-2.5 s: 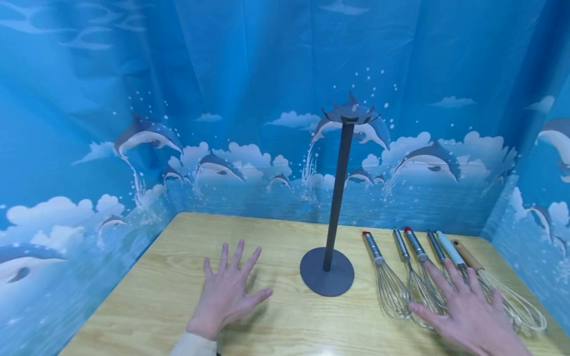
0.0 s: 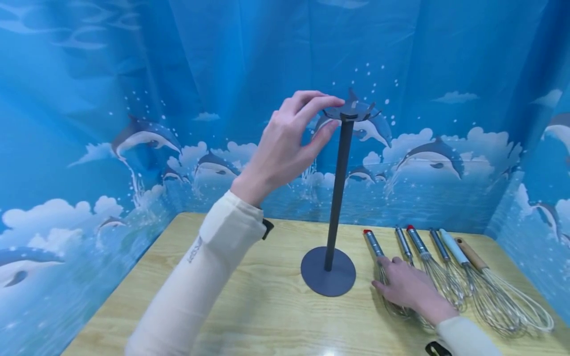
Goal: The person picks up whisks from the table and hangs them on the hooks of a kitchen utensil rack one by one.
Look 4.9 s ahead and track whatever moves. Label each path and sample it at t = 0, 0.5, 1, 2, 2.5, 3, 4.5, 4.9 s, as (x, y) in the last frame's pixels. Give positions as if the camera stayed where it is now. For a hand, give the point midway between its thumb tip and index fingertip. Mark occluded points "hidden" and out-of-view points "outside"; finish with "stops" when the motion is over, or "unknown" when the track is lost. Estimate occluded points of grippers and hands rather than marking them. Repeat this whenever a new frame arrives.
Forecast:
red-capped steel whisk: (384, 266) (383, 265) (382, 255) (407, 208) (405, 185) (397, 181) (387, 183) (376, 179)
right hand: (374, 272) (375, 267) (377, 255) (406, 214) (406, 193) (398, 187) (388, 181) (376, 183)

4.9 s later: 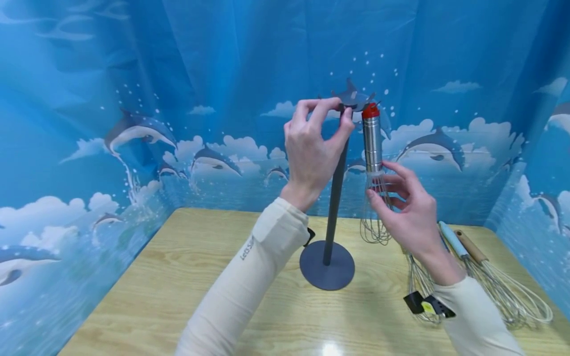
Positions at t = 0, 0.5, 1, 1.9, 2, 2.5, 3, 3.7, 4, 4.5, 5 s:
red-capped steel whisk: (374, 174) (365, 172) (356, 171) stops
slim steel whisk with hanging loop: (414, 271) (414, 271) (414, 271) (414, 271) (414, 271) (414, 271) (402, 259) (402, 260) (403, 256) (403, 252) (412, 235)
right hand: (375, 178) (365, 190) (368, 201) (393, 239) (394, 243) (404, 265) (391, 279) (397, 282) (403, 273) (408, 264) (420, 255)

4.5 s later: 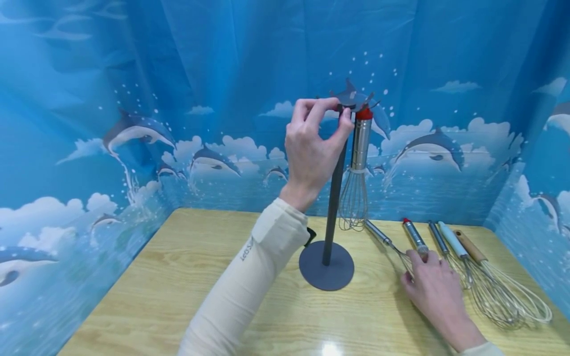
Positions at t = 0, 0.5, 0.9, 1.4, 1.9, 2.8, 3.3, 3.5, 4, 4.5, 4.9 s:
slim steel whisk with hanging loop: (402, 254) (410, 236) (416, 223) (425, 206) (430, 195) (407, 179) (407, 179) (402, 180) (398, 181) (391, 188) (379, 188)
left hand: (344, 108) (344, 108) (343, 109) (341, 108) (340, 108) (335, 107) stops
right hand: (407, 264) (419, 255) (426, 247) (436, 240) (441, 232) (427, 216) (425, 215) (421, 216) (414, 213) (404, 219) (390, 218)

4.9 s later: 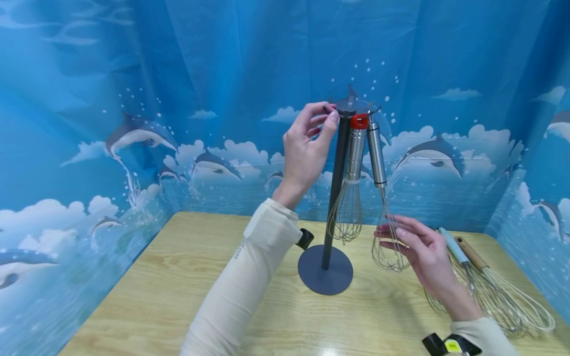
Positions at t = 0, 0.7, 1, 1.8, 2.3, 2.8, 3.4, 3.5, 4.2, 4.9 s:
slim steel whisk with hanging loop: (382, 193) (359, 190) stops
red-capped steel whisk: (433, 293) (433, 293) (433, 293) (433, 293) (433, 293) (422, 259) (420, 260) (421, 260) (418, 260) (418, 220)
left hand: (336, 112) (335, 111) (329, 107) (348, 119) (350, 117) (349, 116) (346, 115) (346, 115) (342, 114) (341, 114)
right hand: (392, 223) (388, 228) (400, 229) (424, 254) (424, 268) (423, 278) (421, 279) (422, 279) (422, 269) (433, 242)

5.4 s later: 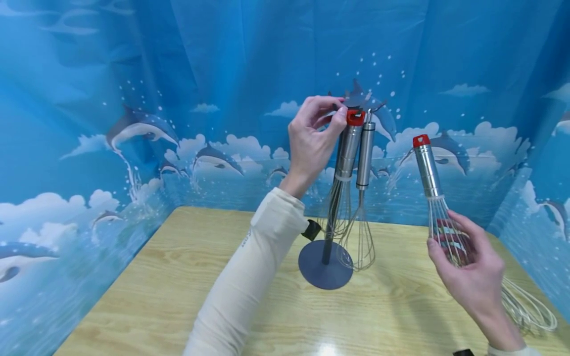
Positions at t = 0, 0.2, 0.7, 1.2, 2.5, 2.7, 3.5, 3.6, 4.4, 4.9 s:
red-capped steel whisk: (436, 202) (436, 195) (427, 180) (418, 174) (378, 177) (375, 177) (359, 174) stops
left hand: (345, 110) (343, 110) (339, 109) (338, 108) (336, 106) (335, 105) (330, 102) (328, 102) (333, 109) (341, 109)
right hand: (441, 229) (441, 223) (430, 208) (420, 197) (369, 205) (366, 204) (359, 207) (360, 208) (381, 217) (416, 231)

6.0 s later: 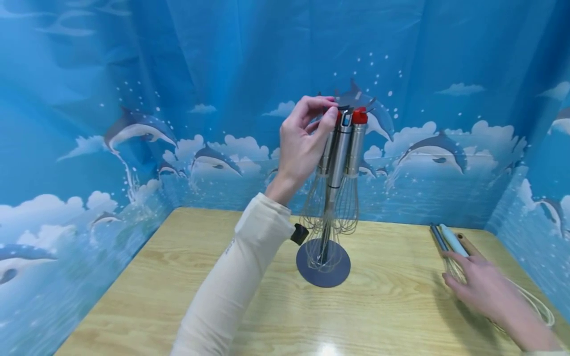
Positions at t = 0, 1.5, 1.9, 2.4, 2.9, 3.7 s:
small dark-handled metal whisk: (447, 257) (438, 270) (441, 270) (440, 268) (443, 267) (440, 238)
left hand: (335, 108) (315, 100) (314, 106) (326, 112) stops
right hand: (442, 262) (428, 277) (433, 276) (434, 275) (438, 263) (438, 242)

